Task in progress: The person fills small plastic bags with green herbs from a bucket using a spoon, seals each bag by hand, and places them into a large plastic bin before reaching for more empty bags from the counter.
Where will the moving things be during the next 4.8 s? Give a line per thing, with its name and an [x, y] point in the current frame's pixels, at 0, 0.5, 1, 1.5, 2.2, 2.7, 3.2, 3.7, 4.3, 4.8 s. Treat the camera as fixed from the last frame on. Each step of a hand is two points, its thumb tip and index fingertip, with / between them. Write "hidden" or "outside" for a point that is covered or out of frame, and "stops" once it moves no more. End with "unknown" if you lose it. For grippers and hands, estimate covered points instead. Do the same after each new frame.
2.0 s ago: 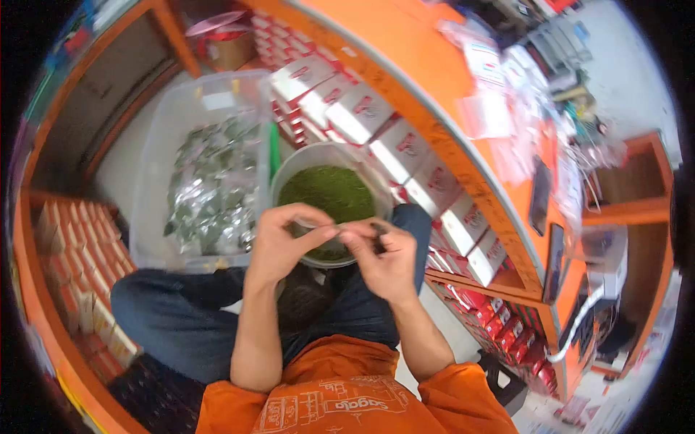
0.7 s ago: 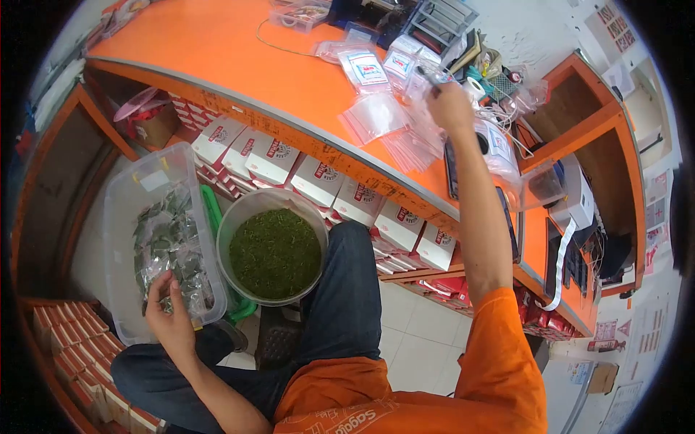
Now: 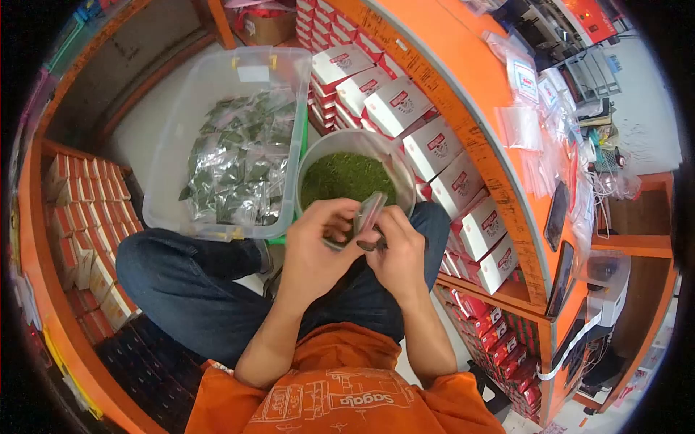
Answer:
black plastic spoon: [375, 242] [382, 235] [364, 241] [380, 236] [327, 209] [402, 207] [403, 217] [411, 226] [414, 262] [579, 196]
small clear zip bag: [368, 215] [359, 211] [361, 220] [355, 240] [266, 207] [335, 177] [355, 184] [375, 216] [381, 242] [236, 168]
left hand: [371, 238]/[356, 207] [342, 226]/[342, 227] [346, 223]/[344, 219] [354, 267]/[364, 206] [294, 221]/[268, 190] [353, 197]/[338, 149] [370, 204]/[362, 161] [365, 199]/[384, 207] [383, 245]/[380, 239] [234, 166]/[226, 153]
right hand: [368, 236]/[373, 219] [366, 229]/[375, 224] [357, 242]/[371, 239] [361, 246]/[371, 246] [328, 207]/[325, 202] [413, 204]/[400, 204] [397, 238]/[395, 223] [384, 222]/[388, 226] [406, 263]/[407, 252] [566, 162]/[572, 166]

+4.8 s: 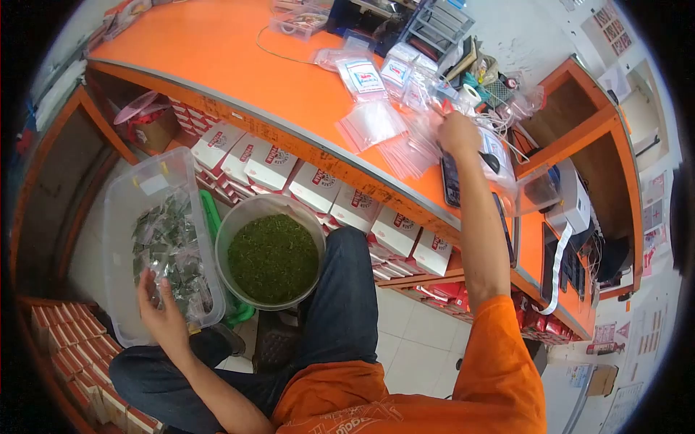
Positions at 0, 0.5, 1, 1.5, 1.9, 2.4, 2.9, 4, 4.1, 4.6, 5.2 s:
black plastic spoon: [471, 145] [341, 253] [297, 273] [294, 284] [288, 288] [276, 296] [281, 289] [291, 311] [288, 308] [298, 273] [296, 288]
small clear zip bag: hidden [301, 257] [270, 282] [253, 286] [253, 282] [269, 293] [266, 285] [277, 281] [276, 279] [266, 270] [260, 302]
left hand: [154, 279]/[147, 271] [284, 285]/[287, 272] [253, 289]/[255, 288] [259, 296]/[261, 295] [260, 301]/[261, 296] [259, 300]/[256, 295] [260, 301]/[258, 298] [263, 292]/[255, 281] [261, 290]/[254, 283] [256, 280]/[226, 258] [239, 277]/[242, 285]
right hand: [441, 124]/[450, 122] [309, 248]/[308, 264] [271, 268]/[285, 263] [265, 293]/[266, 294] [267, 298]/[266, 295] [275, 299]/[273, 291] [270, 300]/[273, 294] [282, 310]/[282, 299] [280, 307]/[281, 296] [277, 277]/[283, 276] [275, 301]/[274, 303]

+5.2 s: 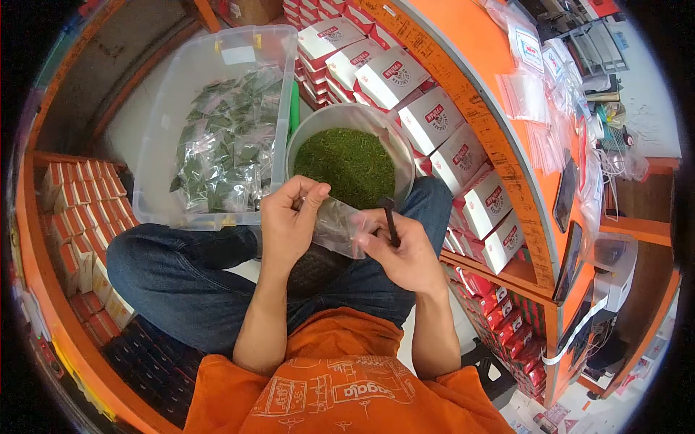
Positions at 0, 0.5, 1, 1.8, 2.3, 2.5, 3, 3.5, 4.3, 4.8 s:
black plastic spoon: [392, 228] [382, 221] [395, 209] [350, 198] [411, 196] [384, 202] [375, 216] [377, 174] [385, 190] [377, 179]
small clear zip bag: [340, 227] [360, 223] [335, 218] [230, 182] [335, 172] [341, 178] [335, 177] [330, 185] [333, 184] [249, 185]
left hand: [327, 186]/[323, 197] [368, 233]/[370, 189] [349, 238]/[345, 194] [275, 200]/[215, 149] [351, 190]/[327, 133] [355, 194]/[332, 135] [333, 184]/[334, 137] [325, 185]/[322, 191] [347, 185]/[347, 181] [243, 188]/[242, 188]
right hand: [361, 233]/[356, 234] [369, 224]/[372, 232] [377, 200]/[372, 210] [342, 193]/[339, 197] [416, 193]/[412, 185] [380, 215]/[381, 201] [370, 217]/[365, 211] [355, 167]/[364, 173] [355, 185]/[355, 185] [352, 174]/[353, 178]

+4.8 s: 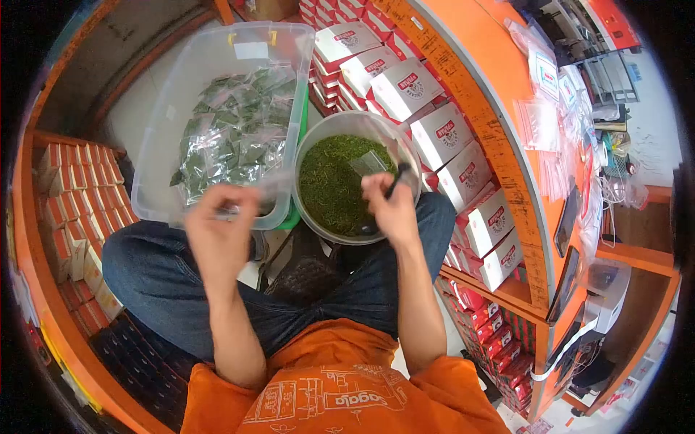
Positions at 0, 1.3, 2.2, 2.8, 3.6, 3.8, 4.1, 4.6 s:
black plastic spoon: [388, 193] [374, 201] [368, 211] [352, 218] [357, 224] [378, 209] [372, 202] [333, 205]
small clear zip bag: [369, 166] [346, 187] [362, 198] [358, 204] [335, 202] [352, 227] [320, 207] [277, 176]
left hand: [254, 194]/[252, 195] [337, 198]/[332, 195] [346, 215]/[351, 201] [333, 214]/[340, 185] [326, 202]/[312, 161] [355, 243]/[361, 186] [332, 231]/[329, 187] [304, 194]/[274, 143]
right hand: [363, 186]/[363, 190] [343, 197]/[350, 195] [355, 210]/[357, 209] [344, 222]/[352, 220] [352, 227]/[360, 226] [363, 222]/[366, 229] [360, 196]/[362, 197] [328, 202]/[324, 196]

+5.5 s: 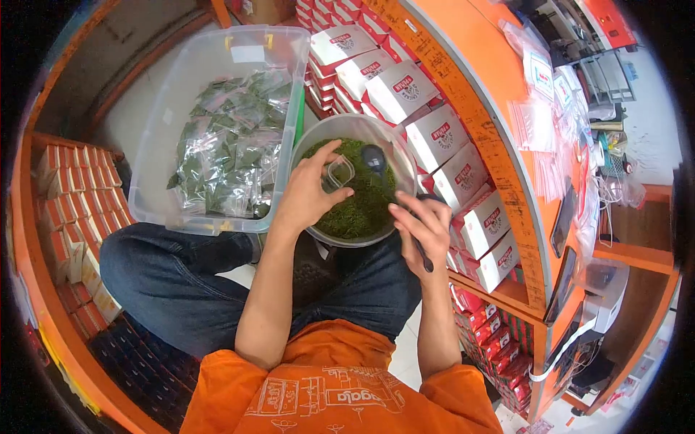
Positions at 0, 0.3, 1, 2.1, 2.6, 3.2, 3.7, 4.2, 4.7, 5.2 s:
black plastic spoon: [397, 207] [393, 226] [399, 253] [576, 193] [446, 238] [405, 235] [391, 229] [326, 209] [415, 206] [386, 245]
small clear zip bag: [339, 174] [345, 186] [365, 235] [204, 161] hidden hidden hidden hidden hidden hidden
small clear zip bag: hidden hidden hidden hidden [407, 211] [386, 216] [361, 240] [274, 177] [332, 188] [339, 190]
left hand: [348, 192]/[338, 142] [343, 185]/[348, 158] [374, 235]/[374, 229] [207, 158]/[202, 151] [405, 241]/[407, 226] [367, 216]/[361, 212] [368, 257]/[382, 210] [302, 195]/[277, 140] [348, 211]/[329, 147] [344, 206]/[340, 147]
right hand: [391, 224]/[388, 209] [382, 227]/[380, 222] [393, 251]/[393, 239] [564, 173]/[567, 178] [418, 229]/[426, 228] [396, 235]/[405, 235] [378, 242]/[381, 242] [320, 205]/[320, 204] [418, 204]/[410, 199] [383, 248]/[383, 237]

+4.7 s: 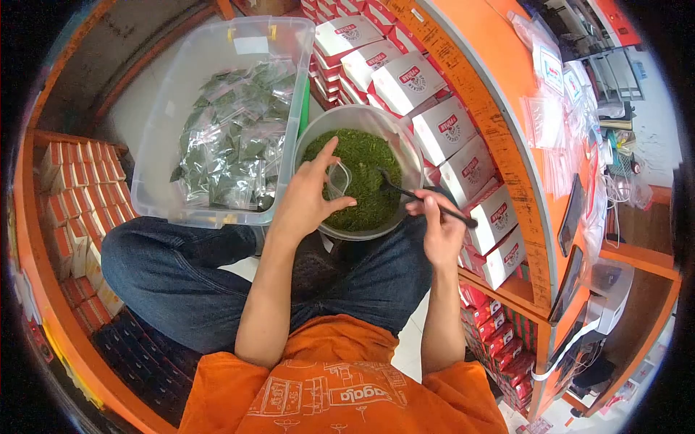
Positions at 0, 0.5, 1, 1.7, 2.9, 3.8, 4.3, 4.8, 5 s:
black plastic spoon: [421, 200] [391, 239] [394, 204] [393, 200] [393, 211] [374, 186] [387, 205] [414, 213] [394, 235]
small clear zip bag: [337, 180] [343, 183] [354, 191] [344, 203] hidden hidden hidden hidden hidden
small clear zip bag: hidden hidden hidden hidden [353, 178] [311, 182] [323, 181] [340, 180] [348, 182]
left hand: [352, 204]/[334, 138] [348, 199]/[345, 139] [339, 186]/[341, 169] [330, 196]/[326, 193] [362, 210]/[361, 208] [322, 207]/[318, 155] [333, 199]/[327, 150] [354, 202]/[351, 154] [351, 194]/[364, 157]
right hand: [425, 198]/[416, 193] [388, 242]/[388, 231] [372, 200]/[376, 199] [382, 201]/[382, 197] [362, 207]/[371, 211] [366, 179]/[368, 183] [394, 197]/[380, 199] [404, 229]/[409, 214] [382, 232]/[381, 224]

